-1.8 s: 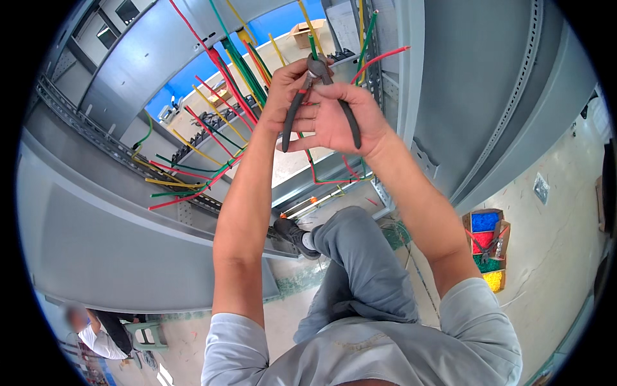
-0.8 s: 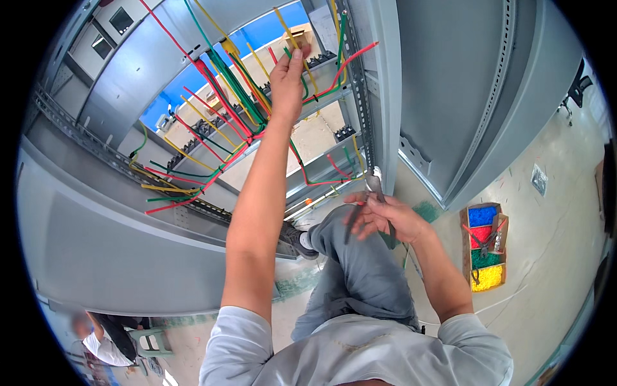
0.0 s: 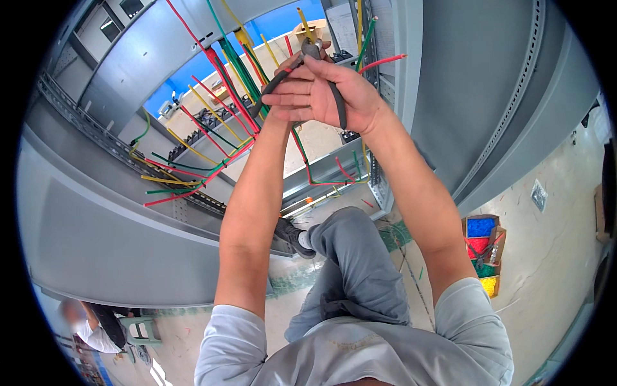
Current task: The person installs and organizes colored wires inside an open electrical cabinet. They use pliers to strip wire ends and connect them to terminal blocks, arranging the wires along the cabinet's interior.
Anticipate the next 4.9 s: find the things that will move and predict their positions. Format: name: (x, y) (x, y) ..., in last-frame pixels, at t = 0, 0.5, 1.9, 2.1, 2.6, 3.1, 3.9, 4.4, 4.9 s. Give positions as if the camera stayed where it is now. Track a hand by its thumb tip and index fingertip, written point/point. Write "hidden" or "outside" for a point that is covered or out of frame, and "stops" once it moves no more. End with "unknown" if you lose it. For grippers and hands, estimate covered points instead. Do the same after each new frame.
black-handled cable cutting pliers: (308, 64) (311, 61) (417, 242) (411, 236) (373, 140) (327, 61) (337, 67) (396, 146) (418, 217)
red wire: (378, 63) (378, 63) (378, 63) (371, 63) (336, 45) (324, 34) (337, 38) (358, 70) (355, 55)
yellow wire: (307, 29) (309, 31) (322, 44) stops
left hand: (296, 58)/(319, 47) (300, 55)/(324, 44) (369, 112)/(335, 86) (370, 73)/(311, 48) (343, 50)/(343, 50) (310, 60)/(328, 52) (322, 64)/(339, 53) (346, 75)/(312, 48) (367, 58)/(363, 47)
right hand: (311, 55)/(281, 70) (315, 50)/(285, 70) (413, 241)/(405, 231) (408, 234)/(397, 228) (378, 143)/(343, 141) (334, 61)/(303, 70) (340, 66)/(311, 73) (380, 159)/(375, 175) (412, 218)/(396, 217)

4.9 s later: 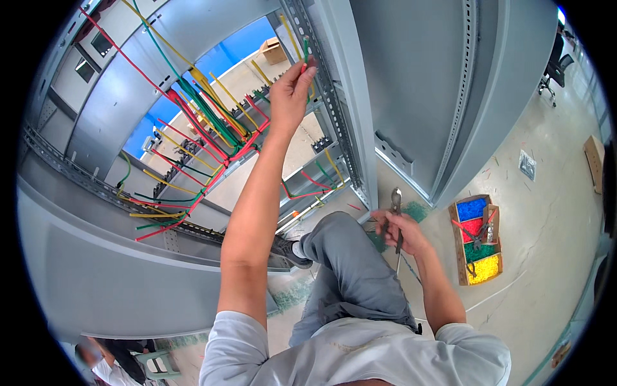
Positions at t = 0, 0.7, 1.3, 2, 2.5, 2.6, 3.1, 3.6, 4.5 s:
black-handled cable cutting pliers: (396, 212) (292, 86) (289, 79) (300, 93) (374, 180) (389, 210) (385, 205) (317, 110) (307, 87)
red wire: (304, 69) hidden hidden hidden (300, 62) (300, 60) (294, 81) (298, 84) (316, 66)
green wire: (307, 52) (289, 51) (293, 51) (308, 64) (308, 91) (308, 91) (303, 85) (300, 65) hidden
left hand: (313, 71)/(310, 60) (294, 67)/(305, 61) (290, 71)/(305, 65) (305, 79)/(314, 75) (306, 58)/(292, 47) (309, 58)/(300, 46) (300, 69)/(308, 61) (303, 69)/(310, 62) (308, 76)/(315, 66)
right hand: (390, 215)/(375, 216) (295, 85)/(268, 98) (300, 73)/(270, 88) (292, 96)/(278, 102) (362, 181)/(355, 178) (381, 210)/(373, 203) (380, 212)/(372, 203) (322, 120)/(289, 122) (313, 78)/(285, 86)

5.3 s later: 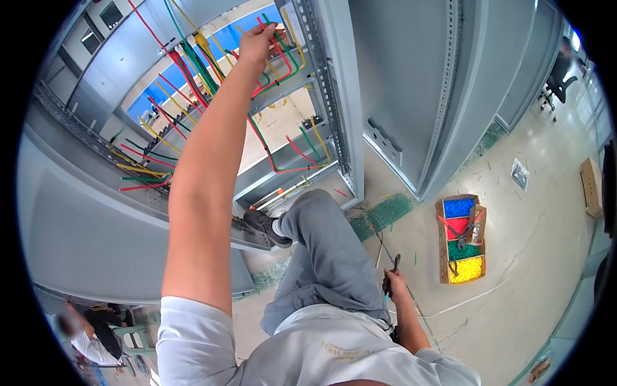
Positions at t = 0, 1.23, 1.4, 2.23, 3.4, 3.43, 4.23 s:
black-handled cable cutting pliers: (392, 273) (389, 244) (393, 243) (419, 240) (330, 136) (330, 135) (328, 131)
red wire: (281, 53) (296, 47) (296, 47) hidden hidden hidden hidden
left hand: (275, 25)/(278, 24) (281, 217)/(283, 209) (264, 230)/(266, 224) (283, 196)/(278, 182) (314, 118)/(314, 113) (315, 119)/(315, 113) (318, 121)/(320, 115)
right hand: (385, 270)/(388, 275) (379, 258)/(377, 257) (382, 257)/(380, 257) (408, 238)/(408, 240) (314, 140)/(321, 141) (315, 139)/(321, 140) (313, 137)/(323, 135)

